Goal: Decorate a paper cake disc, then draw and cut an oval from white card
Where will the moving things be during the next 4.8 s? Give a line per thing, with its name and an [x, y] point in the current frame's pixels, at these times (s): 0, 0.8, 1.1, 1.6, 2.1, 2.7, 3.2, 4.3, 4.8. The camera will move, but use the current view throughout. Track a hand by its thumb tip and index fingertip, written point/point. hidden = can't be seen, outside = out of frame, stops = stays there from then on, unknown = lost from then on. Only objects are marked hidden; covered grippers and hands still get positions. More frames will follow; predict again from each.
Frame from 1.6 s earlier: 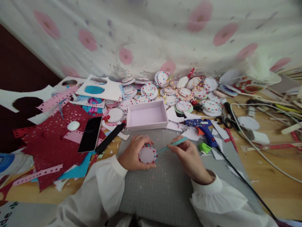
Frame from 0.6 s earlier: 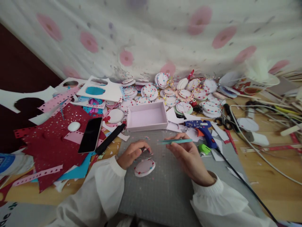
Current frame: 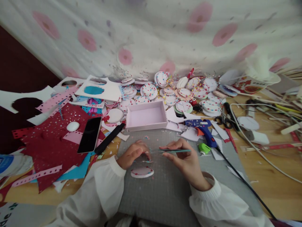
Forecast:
paper cake disc decorated with red and blue gems: [143, 170] [143, 171] [143, 171] [143, 171] [144, 169] [149, 154] stops
teal tweezers: [174, 151] [174, 152] [174, 153] [174, 154] [179, 153] [176, 148] [175, 148] [174, 149] [180, 144]
left hand: [142, 149]/[151, 163] [145, 151]/[151, 164] [145, 152]/[151, 164] [145, 152]/[151, 163] [147, 158]/[151, 157] [155, 165]/[150, 145] [155, 165]/[150, 145] [155, 165]/[151, 145] [155, 168]/[153, 144]
right hand: [164, 154]/[173, 151] [164, 154]/[172, 153] [164, 155]/[173, 154] [163, 156]/[171, 155] [168, 153]/[176, 152] [167, 148]/[173, 147] [166, 149]/[173, 148] [164, 151]/[172, 149] [172, 145]/[177, 143]

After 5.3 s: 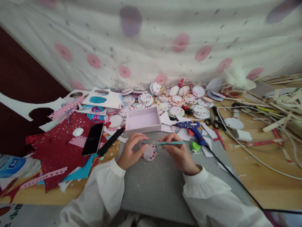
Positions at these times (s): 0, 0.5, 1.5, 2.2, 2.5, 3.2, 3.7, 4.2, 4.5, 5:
paper cake disc decorated with red and blue gems: [150, 152] [150, 152] [150, 152] [150, 152] [150, 152] [150, 152] [150, 152] [150, 152] [147, 150] [137, 145]
teal tweezers: [170, 143] [172, 148] [162, 147] [167, 137] [163, 139] [164, 139] [166, 139] [168, 138] [167, 138] hidden
left hand: [146, 145]/[149, 140] [150, 146]/[152, 145] [142, 142]/[144, 144] [135, 137]/[136, 139] [133, 137]/[136, 143] [132, 138]/[137, 145] [134, 136]/[136, 145] [140, 145]/[141, 140] [151, 158]/[149, 140] [132, 137]/[134, 134]
right hand: [165, 145]/[169, 144] [166, 148]/[170, 147] [159, 146]/[161, 147] [165, 134]/[169, 143] [161, 137]/[164, 141] [161, 139]/[164, 141] [166, 137]/[168, 140] [170, 137]/[170, 139] [168, 138]/[167, 139] [161, 145]/[158, 145]

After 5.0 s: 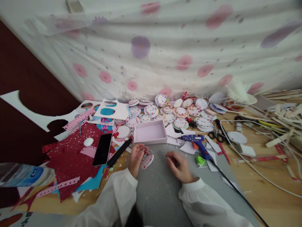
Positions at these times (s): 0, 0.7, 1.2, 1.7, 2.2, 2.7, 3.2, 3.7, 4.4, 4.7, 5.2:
paper cake disc decorated with red and blue gems: [147, 159] [158, 167] stops
shallow pale pink box: [150, 132] [150, 133] [99, 136] [136, 141] [145, 151] [148, 153] [136, 139] [102, 108] [107, 111] stops
plain white paper disc stack: [123, 132] [123, 132] [123, 132] [123, 132] [123, 132] [123, 132] [123, 132] [123, 132] [123, 131] [123, 129] [132, 158]
left hand: [142, 150]/[143, 146] [146, 142]/[147, 141] [99, 149]/[98, 149] [127, 156]/[133, 154] [136, 169]/[143, 164] [140, 171]/[145, 168] [128, 156]/[132, 155] [105, 113]/[102, 112] [125, 136]/[124, 124] [126, 133]/[125, 122] [126, 153]/[130, 146]
right hand: [168, 158]/[166, 158] [164, 161]/[160, 159] [158, 171]/[156, 156] [175, 160]/[169, 156] [156, 158]/[151, 159] [153, 159]/[151, 160] [176, 141]/[176, 139] [162, 148]/[162, 149] [161, 151]/[160, 152] [162, 151]/[161, 152] [165, 147]/[164, 148]

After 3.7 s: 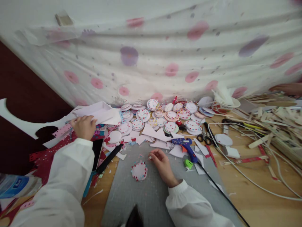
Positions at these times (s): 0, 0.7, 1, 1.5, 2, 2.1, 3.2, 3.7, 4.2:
shallow pale pink box: [93, 114] [99, 117] stops
plain white paper disc stack: [115, 137] [115, 136] [115, 135] [120, 164] [127, 161] [129, 155] [135, 158] [141, 163] [139, 160]
left hand: [96, 119]/[93, 118] [116, 142]/[116, 130] [118, 139]/[117, 127] [114, 159]/[119, 152] [121, 157]/[123, 150] [122, 150]/[125, 144] [130, 148]/[147, 148] [139, 150]/[147, 158] [137, 148]/[145, 153]
right hand: [150, 154]/[151, 154] [149, 156]/[150, 157] [150, 156]/[150, 157] [153, 152]/[153, 153] [144, 164]/[146, 163] [145, 162]/[146, 159] [153, 153]/[153, 150] [150, 157]/[151, 155] [148, 162]/[148, 161]

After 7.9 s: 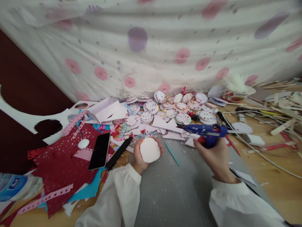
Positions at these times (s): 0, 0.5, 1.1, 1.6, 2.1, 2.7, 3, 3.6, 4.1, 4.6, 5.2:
blue hot glue gun: [208, 132] [182, 145] [176, 149] stops
right hand: [194, 138]/[203, 136] [178, 150]/[182, 150] [175, 150]/[178, 151] [175, 150]/[178, 151] [177, 150]/[178, 151] [177, 151]/[178, 151] [177, 151]/[178, 152] [177, 151]/[178, 152] stops

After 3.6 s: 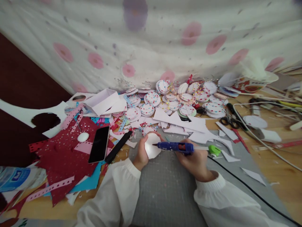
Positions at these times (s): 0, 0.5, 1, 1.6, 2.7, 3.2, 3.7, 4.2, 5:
plain white paper disc stack: [153, 146] [153, 146] [153, 146] [153, 146] [153, 163] stops
blue hot glue gun: [177, 147] [177, 148] [177, 147] [179, 146] [184, 154] [182, 153] [181, 153] stops
left hand: [148, 135]/[158, 135] [148, 135]/[158, 135] [147, 135]/[158, 135] [148, 135]/[158, 135] [160, 145]/[165, 158] [160, 145]/[169, 158] stops
right hand: [178, 147]/[179, 148] [179, 147]/[180, 149] [179, 147]/[180, 148] [180, 146]/[182, 147] [186, 153]/[188, 155] [184, 152]/[186, 154] [185, 153]/[187, 156] stops

